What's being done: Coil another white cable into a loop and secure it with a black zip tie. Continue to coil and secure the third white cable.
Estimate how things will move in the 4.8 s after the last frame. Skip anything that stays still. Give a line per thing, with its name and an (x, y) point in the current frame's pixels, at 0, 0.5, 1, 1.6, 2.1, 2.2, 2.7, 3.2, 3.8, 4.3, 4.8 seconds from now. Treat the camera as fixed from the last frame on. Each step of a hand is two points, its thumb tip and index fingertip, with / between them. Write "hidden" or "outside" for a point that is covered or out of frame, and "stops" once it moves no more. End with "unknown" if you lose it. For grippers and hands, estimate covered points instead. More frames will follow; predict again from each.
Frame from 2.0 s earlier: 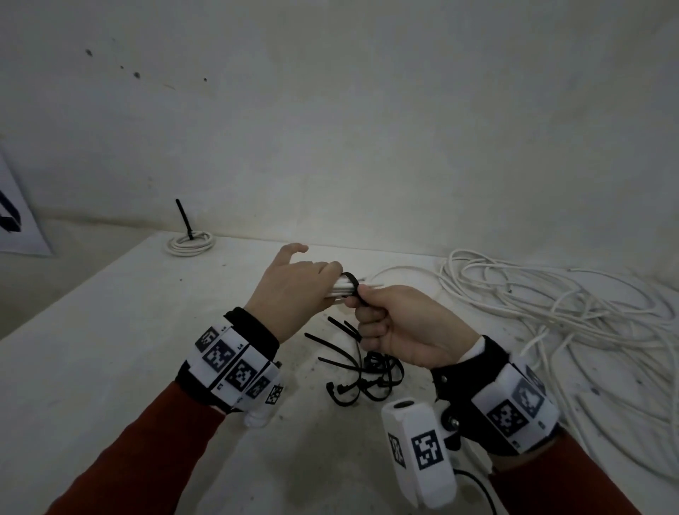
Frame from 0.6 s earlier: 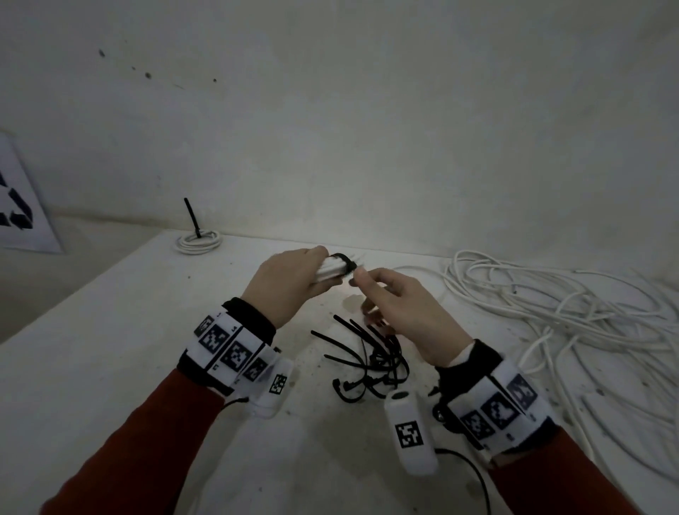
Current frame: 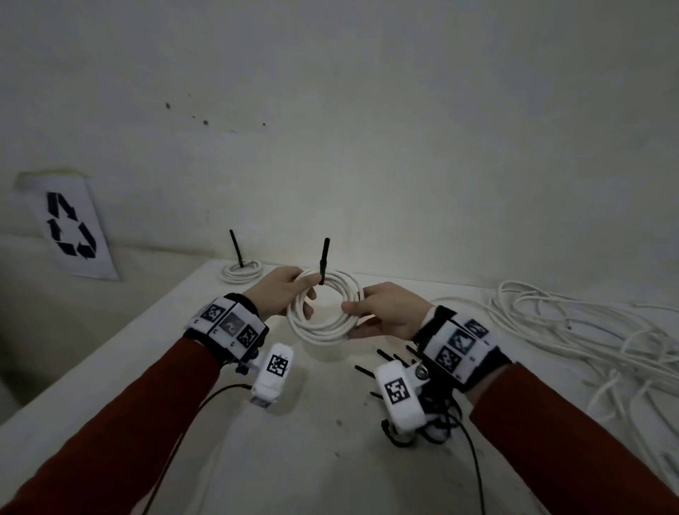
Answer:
coiled white cable: (324, 307) (287, 273) (285, 272) (280, 279) stops
black zip tie: (324, 261) (292, 250) (286, 255) stops
long white cable: hidden hidden hidden outside (563, 493) (560, 464) (547, 281) (650, 204) (670, 201) (619, 208) (506, 269)
left hand: (322, 273)/(316, 291) (271, 277)/(265, 281) (276, 265)/(261, 270) (469, 327)/(463, 331) (556, 419)/(538, 423) (552, 371)/(540, 380) (513, 168)/(520, 188) (513, 246)/(517, 264) outside/(563, 170) (536, 197)/(559, 184) (415, 200)/(439, 218)
right hand: (341, 309)/(341, 309) (292, 266)/(302, 278) (305, 270)/(310, 267) (546, 377)/(543, 370) (599, 418)/(588, 397) (592, 401)/(575, 356) (589, 335)/(587, 349) outside (678, 138)/(655, 168) (590, 240)/(583, 233) (540, 323)/(536, 321)

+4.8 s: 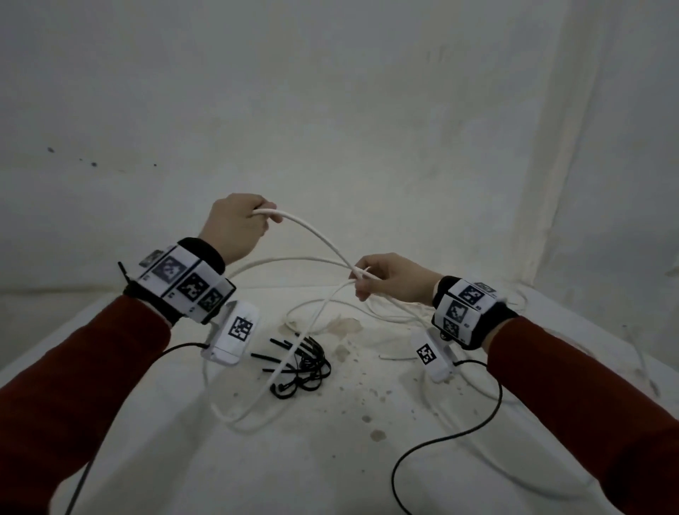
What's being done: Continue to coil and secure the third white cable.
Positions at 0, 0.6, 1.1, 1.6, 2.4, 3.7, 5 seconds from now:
long white cable: (316, 250) (264, 221) (253, 165) (242, 202) (205, 240) (236, 215) (232, 265)
left hand: (260, 214)/(279, 224) (282, 229)/(264, 211) (217, 159)/(209, 183) (171, 196)/(167, 209) (104, 244)/(106, 274) (209, 218)/(203, 241) (201, 259)/(216, 251)
right hand: (355, 285)/(352, 284) (274, 203)/(283, 208) (339, 255)/(341, 244) (368, 220)/(362, 237) (415, 219)/(406, 237) (277, 201)/(268, 196) (263, 247)/(262, 258)

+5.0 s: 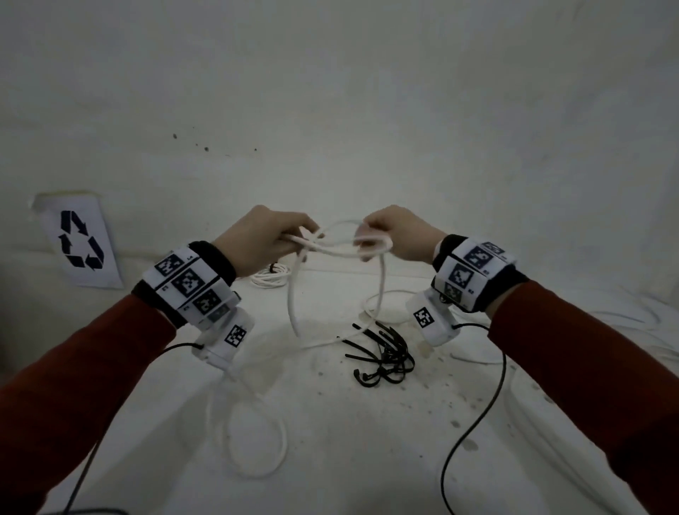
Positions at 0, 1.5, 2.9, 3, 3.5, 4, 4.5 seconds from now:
long white cable: (334, 250) (350, 182) (424, 218) (429, 235) (394, 248) (409, 200) (431, 203)
left hand: (304, 242)/(318, 235) (346, 184)/(362, 193) (364, 249)/(350, 250) (368, 268)/(364, 265) (348, 259)/(338, 261) (338, 202)/(350, 207) (338, 277)/(345, 258)
right hand: (360, 234)/(359, 245) (378, 231)/(407, 188) (533, 117)/(517, 105) (481, 142)/(464, 141) (401, 256)/(395, 265) (457, 174)/(447, 203) (486, 127)/(479, 121)

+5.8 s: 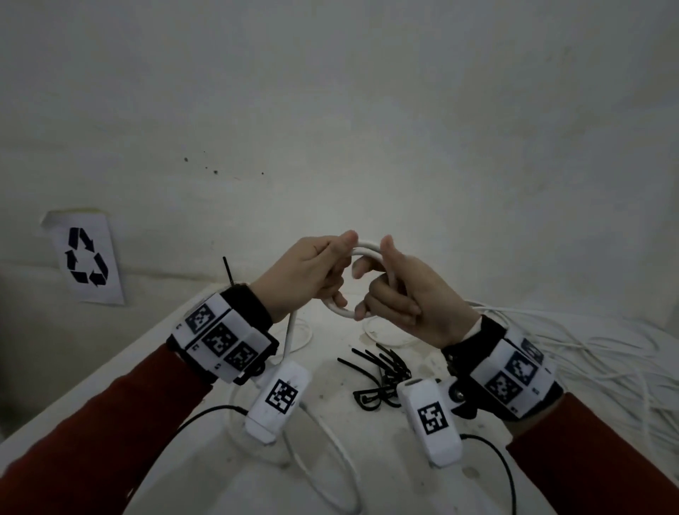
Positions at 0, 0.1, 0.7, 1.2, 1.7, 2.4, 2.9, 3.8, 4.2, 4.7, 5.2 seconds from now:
long white cable: (355, 276) (360, 277) (432, 216) (489, 183) (533, 217) (410, 325) (445, 220) (349, 293) (369, 258) (393, 256) (358, 265)
left hand: (355, 227)/(336, 262) (360, 228)/(341, 263) (332, 283)/(336, 298) (292, 285)/(299, 300) (291, 323)/(286, 334) (261, 246)/(251, 266) (345, 341)/(331, 338) (338, 276)/(333, 276) (350, 217)/(350, 226) (300, 274)/(299, 289) (351, 271)/(349, 259)
right hand: (384, 235)/(365, 280) (385, 238)/(360, 280) (468, 186)/(466, 206) (537, 170)/(524, 159) (542, 188)/(533, 195) (428, 289)/(447, 349) (486, 204)/(468, 217) (352, 269)/(378, 321) (387, 217)/(402, 266) (423, 217)/(431, 257) (386, 221)/(397, 269)

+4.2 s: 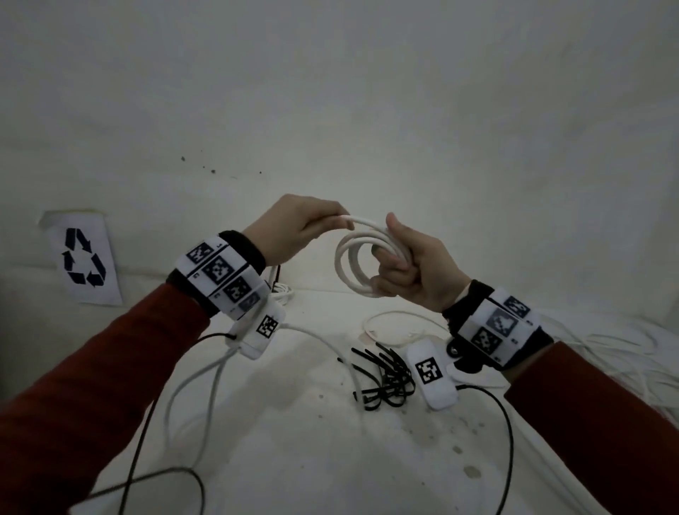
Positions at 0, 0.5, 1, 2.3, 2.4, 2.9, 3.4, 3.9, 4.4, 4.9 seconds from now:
long white cable: (368, 257) (392, 255) (357, 265) (379, 278) (399, 267) (468, 251) (508, 281) (444, 269) (338, 272) (350, 272)
left hand: (348, 216)/(348, 225) (299, 274)/(298, 289) (350, 270)/(348, 258) (349, 274)/(340, 285) (337, 301)/(326, 299) (268, 300)/(248, 313) (195, 306)/(191, 323) (200, 339)/(183, 346) (340, 252)/(333, 232) (350, 220)/(344, 253)
right hand: (386, 215)/(401, 265) (422, 215)/(430, 256) (385, 219)/(396, 268) (402, 235)/(400, 269) (424, 223)/(418, 252) (506, 212)/(493, 233) (543, 243)/(534, 265) (462, 222)/(459, 255) (347, 210)/(342, 273) (354, 243)/(361, 269)

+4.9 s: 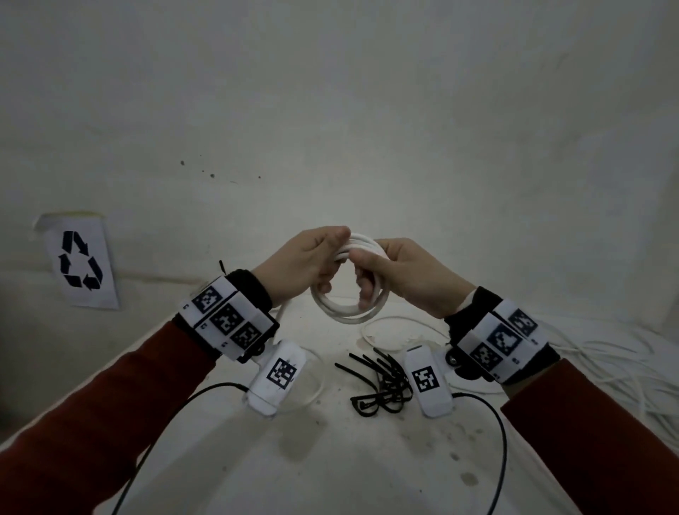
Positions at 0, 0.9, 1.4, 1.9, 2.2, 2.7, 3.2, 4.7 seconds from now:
long white cable: (349, 278) (375, 260) (457, 169) (406, 168) (377, 229) (422, 229) (440, 180) (448, 212)
left hand: (349, 226)/(343, 258) (330, 244)/(344, 258) (269, 245)/(279, 257) (324, 262)/(328, 255) (329, 253)/(324, 252) (320, 273)/(314, 274) (313, 187)/(304, 198) (370, 290)/(379, 276)
right hand: (353, 249)/(360, 275) (403, 208)/(401, 246) (501, 151)/(487, 146) (374, 175)/(372, 185) (353, 237)/(362, 267) (384, 250)/(411, 262) (402, 193)/(421, 221) (405, 237)/(409, 241)

